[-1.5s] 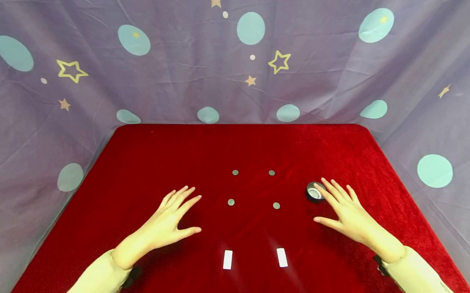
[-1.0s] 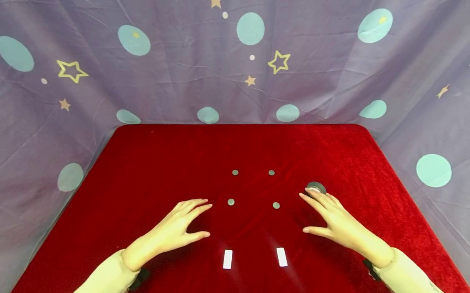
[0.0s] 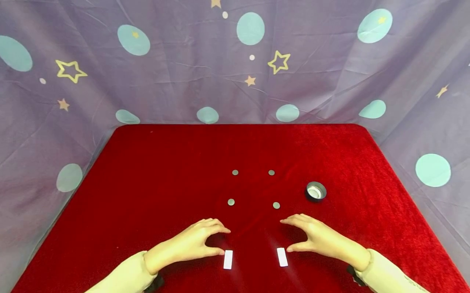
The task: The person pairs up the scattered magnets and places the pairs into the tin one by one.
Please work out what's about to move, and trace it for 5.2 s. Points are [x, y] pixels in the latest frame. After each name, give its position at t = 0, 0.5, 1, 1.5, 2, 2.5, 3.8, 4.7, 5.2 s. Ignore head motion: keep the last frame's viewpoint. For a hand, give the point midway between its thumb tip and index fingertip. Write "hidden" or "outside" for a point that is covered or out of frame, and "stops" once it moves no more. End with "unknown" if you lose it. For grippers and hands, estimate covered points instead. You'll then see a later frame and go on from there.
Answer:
rectangular silver magnet: [228, 260] [228, 260] [228, 260] [228, 260] [228, 260] [228, 261] [239, 253] [245, 248] [247, 247]
rectangular silver magnet: [282, 257] [282, 257] [282, 257] [282, 257] [282, 257] [282, 257] [270, 249] [265, 245] [262, 246]
left hand: [222, 242] [225, 252] [226, 258] [225, 260] [224, 262] [224, 263] [234, 255] [239, 250] [241, 249]
right hand: [279, 235] [275, 247] [273, 255] [274, 260] [275, 259] [277, 259] [265, 251] [260, 247] [257, 247]

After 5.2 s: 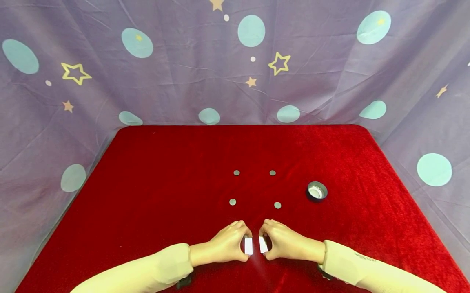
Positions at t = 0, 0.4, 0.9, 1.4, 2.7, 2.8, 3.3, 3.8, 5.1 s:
rectangular silver magnet: [248, 246] [251, 246] [252, 246] [252, 246] [253, 247] [253, 247] [252, 247] [252, 247] [255, 218]
rectangular silver magnet: [263, 245] [262, 245] [260, 246] [260, 246] [261, 247] [261, 247] [259, 246] [259, 246] [263, 218]
left hand: [243, 249] [245, 249] [246, 249] [247, 248] [252, 246] [252, 245] [250, 245] [251, 243] [254, 214]
right hand: [258, 247] [256, 248] [256, 247] [258, 246] [295, 206] [298, 203] [308, 196] [314, 190] [315, 191]

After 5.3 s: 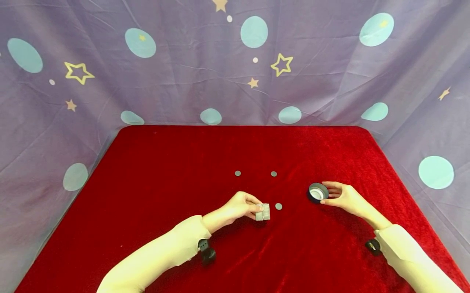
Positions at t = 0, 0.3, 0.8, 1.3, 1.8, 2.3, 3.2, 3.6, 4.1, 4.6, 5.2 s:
rectangular silver magnet: [259, 212] [264, 204] [273, 194] [284, 189] [293, 188] [301, 187] [312, 191] stops
rectangular silver magnet: [267, 212] [271, 202] [279, 191] [290, 187] [299, 185] [306, 184] [316, 188] [315, 188] [317, 189] [317, 190] [319, 193]
left hand: [258, 208] [262, 200] [270, 190] [280, 185] [289, 184] [296, 183] [305, 184] [305, 186] [307, 189] stops

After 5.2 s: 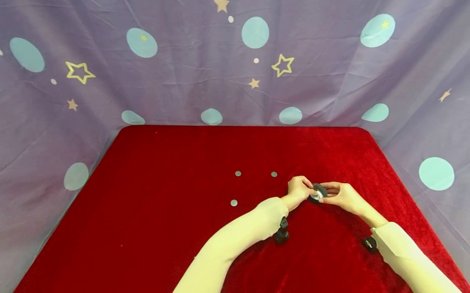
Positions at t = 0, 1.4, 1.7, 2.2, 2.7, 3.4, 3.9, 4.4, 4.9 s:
left hand: [309, 191] [306, 188] [298, 188] [274, 186] [253, 192] [234, 199] [229, 202] stops
right hand: [314, 192] [315, 193] [315, 193] [311, 190] [297, 192] [283, 199] [278, 204] [274, 208] [272, 208]

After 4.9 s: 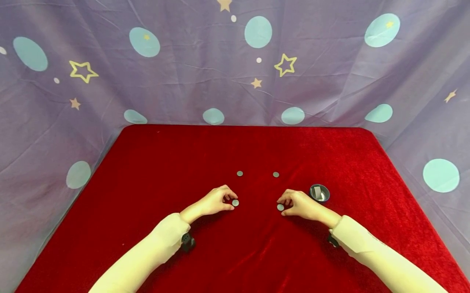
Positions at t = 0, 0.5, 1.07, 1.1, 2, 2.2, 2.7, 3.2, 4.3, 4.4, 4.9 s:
round silver magnet: [235, 203] [235, 203] [237, 204] [237, 204] [244, 204] [246, 205] [251, 205] [254, 206] [258, 207] stops
round silver magnet: [281, 207] [280, 207] [280, 206] [280, 206] [273, 205] [271, 205] [268, 205] [266, 205] stops
left hand: [230, 203] [231, 204] [233, 204] [233, 205] [240, 205] [241, 205] [246, 206] [250, 207] [254, 209] stops
right hand: [274, 209] [274, 209] [275, 209] [275, 209] [268, 207] [266, 207] [263, 207] stops

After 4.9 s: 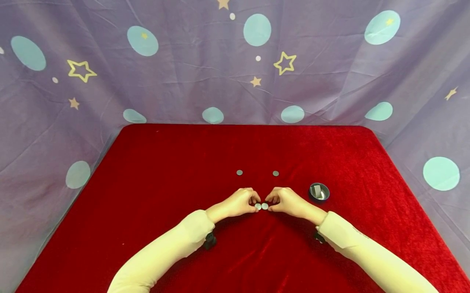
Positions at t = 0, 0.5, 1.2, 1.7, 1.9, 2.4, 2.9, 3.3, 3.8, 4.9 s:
round silver magnet: [258, 207] [258, 206] [259, 206] [260, 205] [260, 205] [261, 206] [261, 206] [261, 204] [265, 201] [285, 195]
round silver magnet: [264, 206] [265, 206] [265, 207] [266, 206] [266, 206] [266, 207] [266, 207] [266, 206] [270, 204] [290, 197]
left hand: [254, 206] [257, 206] [260, 208] [261, 208] [261, 208] [261, 208] [261, 208] [260, 207] [264, 204] [284, 199]
right hand: [261, 206] [273, 202] [297, 197] [310, 195] [313, 194] stops

